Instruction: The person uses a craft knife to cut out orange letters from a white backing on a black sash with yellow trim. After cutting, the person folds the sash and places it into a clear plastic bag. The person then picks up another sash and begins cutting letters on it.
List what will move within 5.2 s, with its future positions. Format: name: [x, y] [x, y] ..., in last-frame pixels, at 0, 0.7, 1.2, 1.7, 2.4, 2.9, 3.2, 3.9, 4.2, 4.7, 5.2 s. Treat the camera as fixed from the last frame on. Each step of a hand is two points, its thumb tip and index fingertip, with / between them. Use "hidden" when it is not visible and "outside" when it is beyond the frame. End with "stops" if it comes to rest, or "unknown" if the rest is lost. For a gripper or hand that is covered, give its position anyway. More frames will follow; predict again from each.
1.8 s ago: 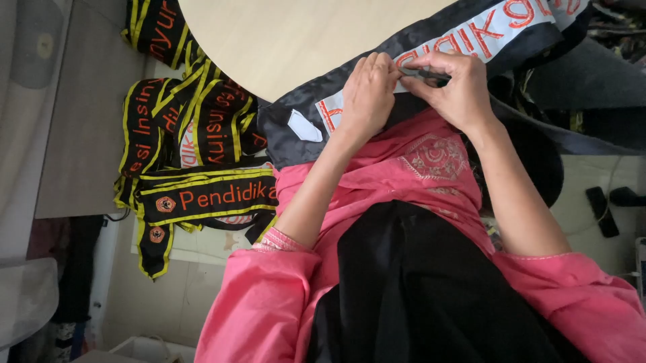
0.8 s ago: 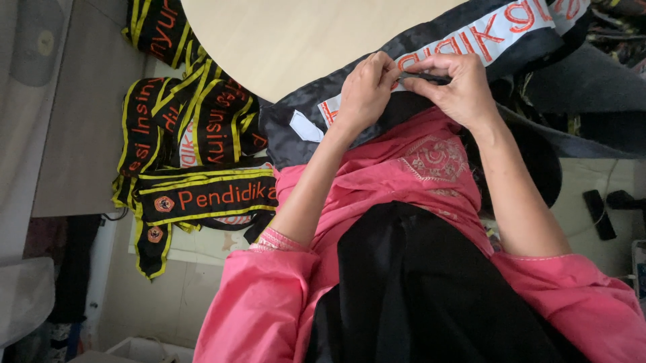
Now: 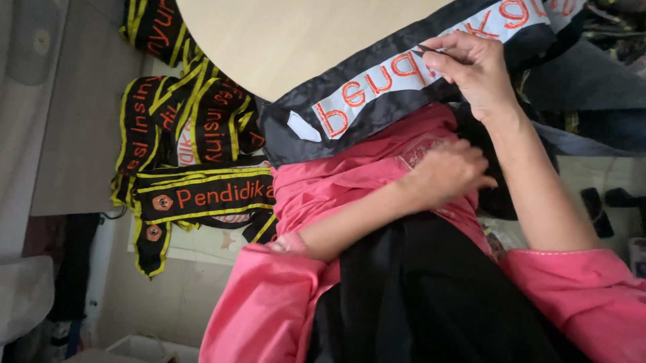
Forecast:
black sash with yellow trim and orange lettering: [424, 61] [431, 50] [432, 50] [438, 47] [424, 61] [422, 61] [415, 60] [416, 64] [413, 65] [412, 64] [418, 63]
black thread snips: [440, 53] [414, 84] [417, 80] [412, 79] [419, 88] [399, 98] [396, 88] [393, 102] [391, 98] stops
left hand: [496, 184]/[475, 171] [379, 87]/[375, 90] [377, 77]/[371, 86] [371, 75]/[369, 80] [374, 85]/[371, 79] [371, 83]/[369, 90] [372, 77]/[369, 84] [355, 100]/[352, 97] [355, 101]/[356, 99] [352, 104]/[352, 104] [359, 94]/[353, 98]
right hand: [425, 59]/[425, 50] [395, 93]/[398, 71] [394, 84]/[399, 69] [389, 83]/[395, 68] [400, 84]/[403, 77] [379, 101]/[388, 91] [374, 88]/[377, 82] [371, 105]/[380, 89] stops

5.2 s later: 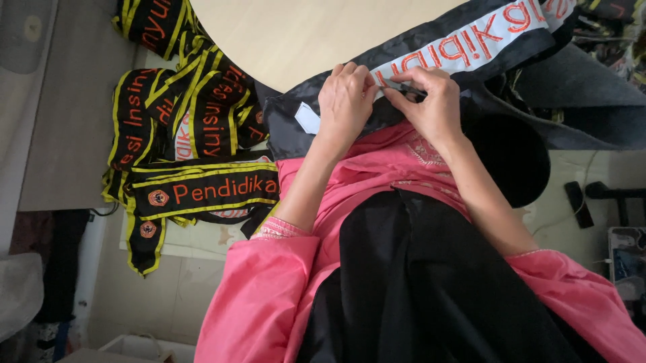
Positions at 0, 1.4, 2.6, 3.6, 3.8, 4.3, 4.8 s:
left hand: [371, 86]/[366, 90] [371, 80]/[368, 82] [364, 95]/[369, 102] [364, 95]/[368, 104] [366, 97]/[368, 105] [376, 94]/[371, 99] [376, 88]/[373, 91]

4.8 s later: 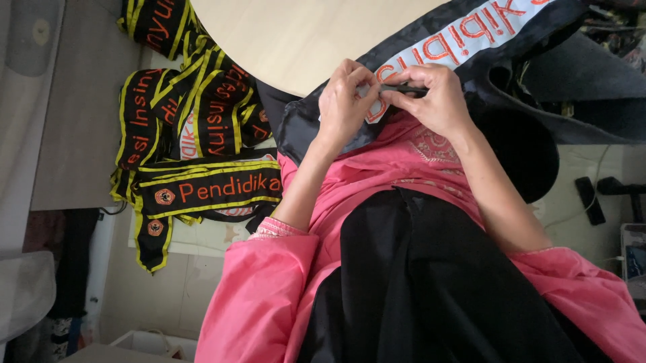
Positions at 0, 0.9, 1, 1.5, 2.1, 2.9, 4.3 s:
black sash with yellow trim and orange lettering: [434, 48] [435, 44] [434, 44] [420, 59] [418, 50] [417, 45] [388, 56]
black thread snips: [405, 90] [405, 84] [404, 84] [456, 40] [452, 27] [432, 26] outside
left hand: [376, 84]/[372, 88] [376, 78]/[372, 86] [371, 79]/[368, 85] [442, 133]/[438, 143] [414, 104]/[404, 68] [357, 65]/[340, 40] [198, 32]/[184, 17]
right hand: [379, 98]/[382, 81] [377, 92]/[378, 80] [378, 90]/[380, 80] [440, 40]/[437, 27] [436, 20]/[440, 28] [415, 32]/[415, 23] outside

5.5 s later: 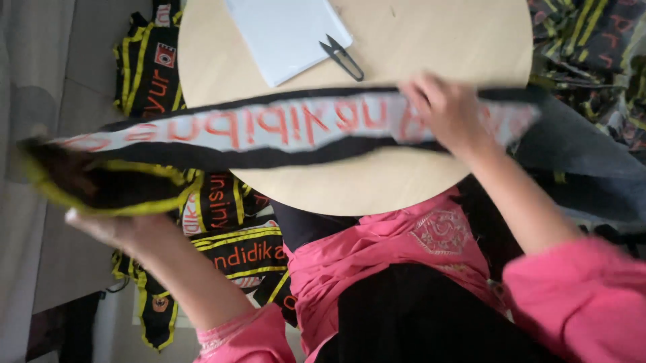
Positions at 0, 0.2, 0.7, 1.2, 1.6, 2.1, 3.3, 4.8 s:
black sash with yellow trim and orange lettering: [303, 123] [263, 137] [390, 136] [414, 127] [371, 131] [381, 145] [346, 170] [362, 114]
left hand: [71, 205]/[76, 149] [4, 232]/[3, 180] [449, 106]/[435, 71] [315, 177]/[292, 131] [204, 164]/[204, 157] [224, 165]/[202, 159] [162, 170]/[164, 153] [263, 160]/[270, 133]
right hand: [405, 87]/[418, 94] [294, 107]/[295, 107] [449, 144]/[498, 103] [486, 119]/[513, 100] [512, 117]/[495, 107] [539, 139]/[528, 140] [456, 182]/[459, 171] [492, 101]/[497, 87]

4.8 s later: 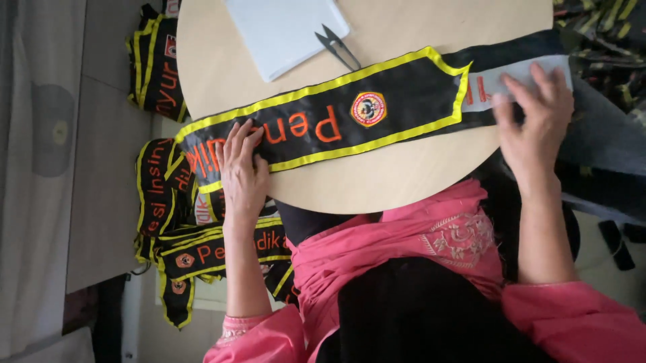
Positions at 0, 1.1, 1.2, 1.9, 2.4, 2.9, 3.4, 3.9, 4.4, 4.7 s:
black sash with yellow trim and orange lettering: [353, 113] [368, 126] [369, 125] [361, 133] [365, 133] [346, 149] [344, 147] [347, 145] [353, 141] [354, 144]
left hand: [256, 159]/[262, 132] [345, 167]/[358, 150] [342, 169]/[355, 152] [325, 188]/[337, 169] [391, 256]/[377, 201] [459, 85]/[460, 58] [439, 83]/[442, 79] [441, 77]/[435, 76] [447, 67]/[441, 65] [449, 59]/[453, 46]
right hand: [499, 95]/[504, 79] [534, 73]/[539, 88] [534, 67]/[535, 79] [505, 54]/[510, 60] [523, 53]/[525, 49] [481, 91]/[474, 91] [454, 87]/[457, 79] [505, 72]/[503, 76] [486, 91]/[499, 43] [495, 80]/[499, 58]

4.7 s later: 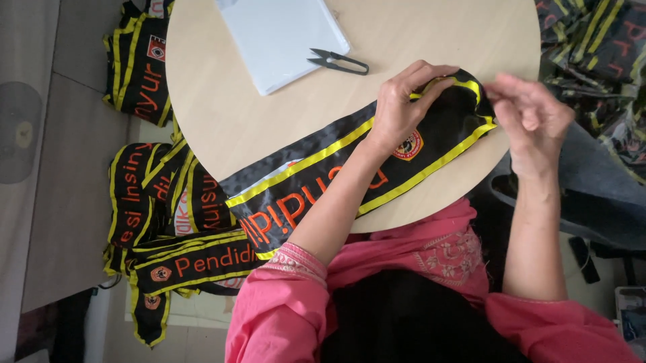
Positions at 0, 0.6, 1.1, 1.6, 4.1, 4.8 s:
black sash with yellow trim and orange lettering: [353, 161] [360, 159] [362, 161] [383, 172] [382, 124] [323, 155]
left hand: [451, 83]/[456, 70] [451, 82]/[455, 80] [467, 86]/[466, 84] [392, 154]/[393, 133] [434, 178]/[425, 137] [463, 184]/[438, 146]
right hand: [496, 105]/[501, 84] [507, 91]/[499, 84] [495, 97]/[492, 100] [507, 99]/[504, 104] unknown

